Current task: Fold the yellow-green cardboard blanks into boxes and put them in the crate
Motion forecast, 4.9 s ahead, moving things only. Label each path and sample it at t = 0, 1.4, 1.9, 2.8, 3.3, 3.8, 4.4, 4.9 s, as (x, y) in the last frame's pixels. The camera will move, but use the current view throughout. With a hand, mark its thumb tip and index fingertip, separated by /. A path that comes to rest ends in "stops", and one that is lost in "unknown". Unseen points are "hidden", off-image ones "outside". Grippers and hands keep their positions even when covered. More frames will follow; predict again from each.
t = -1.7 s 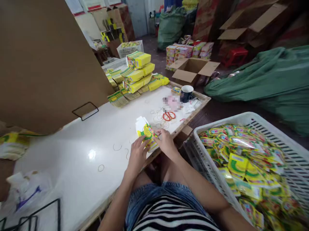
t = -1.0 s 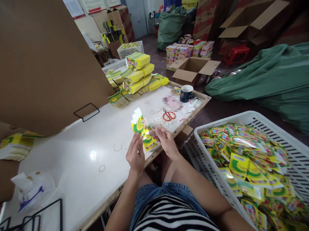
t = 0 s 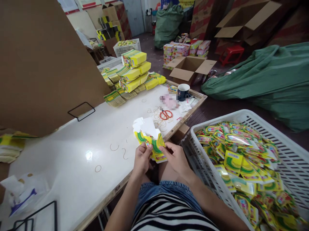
yellow-green cardboard box blank: (155, 144) (164, 150) (163, 148) (228, 157) stops
yellow-green cardboard box blank: hidden hidden hidden (144, 134) (157, 137) (156, 148) (160, 150) (164, 157)
left hand: (154, 144)/(154, 142) (162, 151)/(161, 140) (161, 150)/(158, 138) (148, 148)/(151, 142) (149, 144)/(147, 135) (152, 145)/(155, 140) (158, 150)/(151, 137) (161, 153)/(156, 138)
right hand: (160, 147)/(158, 150) (167, 147)/(164, 139) (166, 144)/(163, 137) (150, 137)/(149, 134) (161, 137)/(163, 131) (159, 146)/(157, 142) (163, 146)/(160, 135) (166, 138)/(161, 133)

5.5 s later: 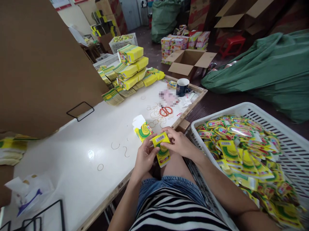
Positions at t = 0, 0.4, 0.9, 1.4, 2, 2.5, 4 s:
yellow-green cardboard box blank: (162, 148) (163, 148) (191, 149) (222, 151) stops
yellow-green cardboard box blank: (143, 130) (143, 130) (144, 132) (155, 130) (158, 143) (159, 142) (163, 145)
left hand: (162, 147)/(158, 135) (163, 146)/(160, 134) (149, 146)/(147, 136) (152, 147)/(153, 139) (154, 142)/(156, 139) (158, 145)/(149, 131) (160, 146)/(156, 133)
right hand: (162, 144)/(159, 135) (164, 140)/(159, 134) (189, 132)/(188, 128) (160, 133)/(159, 134) (160, 142)/(160, 141) (163, 141)/(161, 130) (163, 138)/(159, 133)

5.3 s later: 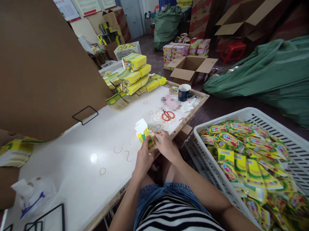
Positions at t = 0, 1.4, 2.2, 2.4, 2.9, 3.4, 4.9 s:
yellow-green cardboard box blank: (146, 135) (162, 147) (171, 155) (168, 149) (168, 150) (179, 153) hidden
yellow-green cardboard box blank: hidden (149, 132) (149, 132) (149, 132) (149, 132) (149, 132) (166, 140)
left hand: (155, 150)/(150, 136) (160, 148)/(151, 132) (166, 151)/(161, 137) (165, 148)/(162, 139) (166, 149)/(163, 137) (173, 150)/(171, 139) (161, 142)/(157, 139)
right hand: (154, 138)/(151, 133) (165, 143)/(162, 130) (173, 139)/(167, 133) (175, 142)/(167, 140) (169, 146)/(166, 137) (179, 141)/(177, 140) (168, 143)/(168, 146)

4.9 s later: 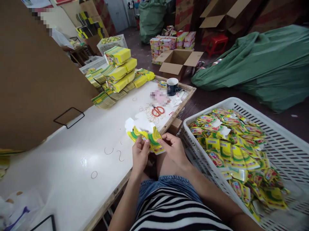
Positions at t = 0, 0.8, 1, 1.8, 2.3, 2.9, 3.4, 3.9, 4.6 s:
yellow-green cardboard box blank: (153, 139) (159, 152) (158, 149) (158, 145) hidden hidden hidden hidden hidden
yellow-green cardboard box blank: (134, 133) (134, 133) (134, 133) (134, 133) (134, 133) (135, 131) (142, 143) (144, 140) (151, 153)
left hand: (151, 140)/(146, 137) (156, 151)/(149, 136) (155, 148)/(151, 137) (156, 146)/(152, 135) (150, 145)/(143, 133) (145, 147)/(141, 135) (142, 143)/(147, 136) (144, 138)/(144, 137) (152, 151)/(147, 141)
right hand: (157, 140)/(159, 143) (160, 139)/(158, 141) (162, 135)/(157, 132) (160, 141)/(156, 133) (192, 126)/(190, 124) (147, 134)/(147, 133) (152, 141)/(152, 139) (154, 143)/(156, 146) (157, 143)/(153, 140)

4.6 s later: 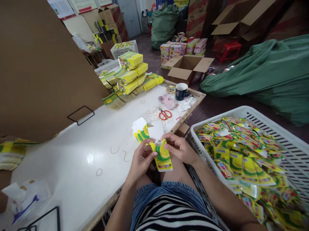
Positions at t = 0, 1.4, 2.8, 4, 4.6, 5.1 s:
yellow-green cardboard box blank: (162, 154) (171, 154) hidden hidden hidden hidden
yellow-green cardboard box blank: (142, 133) (142, 133) (151, 145) (160, 154) (159, 152) hidden
left hand: (159, 153)/(154, 143) (172, 153)/(169, 141) (149, 143)/(150, 141) (159, 152)/(154, 143) (159, 151)/(154, 141) (156, 147)/(150, 135)
right hand: (164, 146)/(161, 143) (173, 145)/(169, 141) (157, 146)/(157, 147) (164, 146)/(159, 142) (162, 147)/(158, 139) (187, 134)/(188, 129)

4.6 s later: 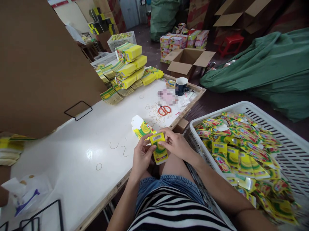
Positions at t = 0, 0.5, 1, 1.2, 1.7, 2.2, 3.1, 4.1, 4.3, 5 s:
yellow-green cardboard box blank: (143, 130) (147, 132) (153, 131) (152, 139) (155, 144) (150, 152) (150, 149) (162, 156) (162, 156) (161, 146)
left hand: (158, 146)/(153, 136) (155, 142)/(149, 130) (145, 140)/(139, 129) (146, 140)/(152, 134) (149, 144)/(154, 138) (145, 147)/(155, 142) (150, 146)/(153, 137) (158, 154)/(155, 143) (157, 153)/(154, 143) (160, 146)/(156, 137)
right hand: (161, 141)/(157, 134) (187, 129)/(187, 124) (159, 131)/(160, 129) (158, 138)/(159, 136) (158, 144)/(161, 141) (157, 144)/(154, 132) (156, 145)/(154, 135) (164, 143)/(162, 143) (164, 143)/(161, 143) (166, 136)/(160, 135)

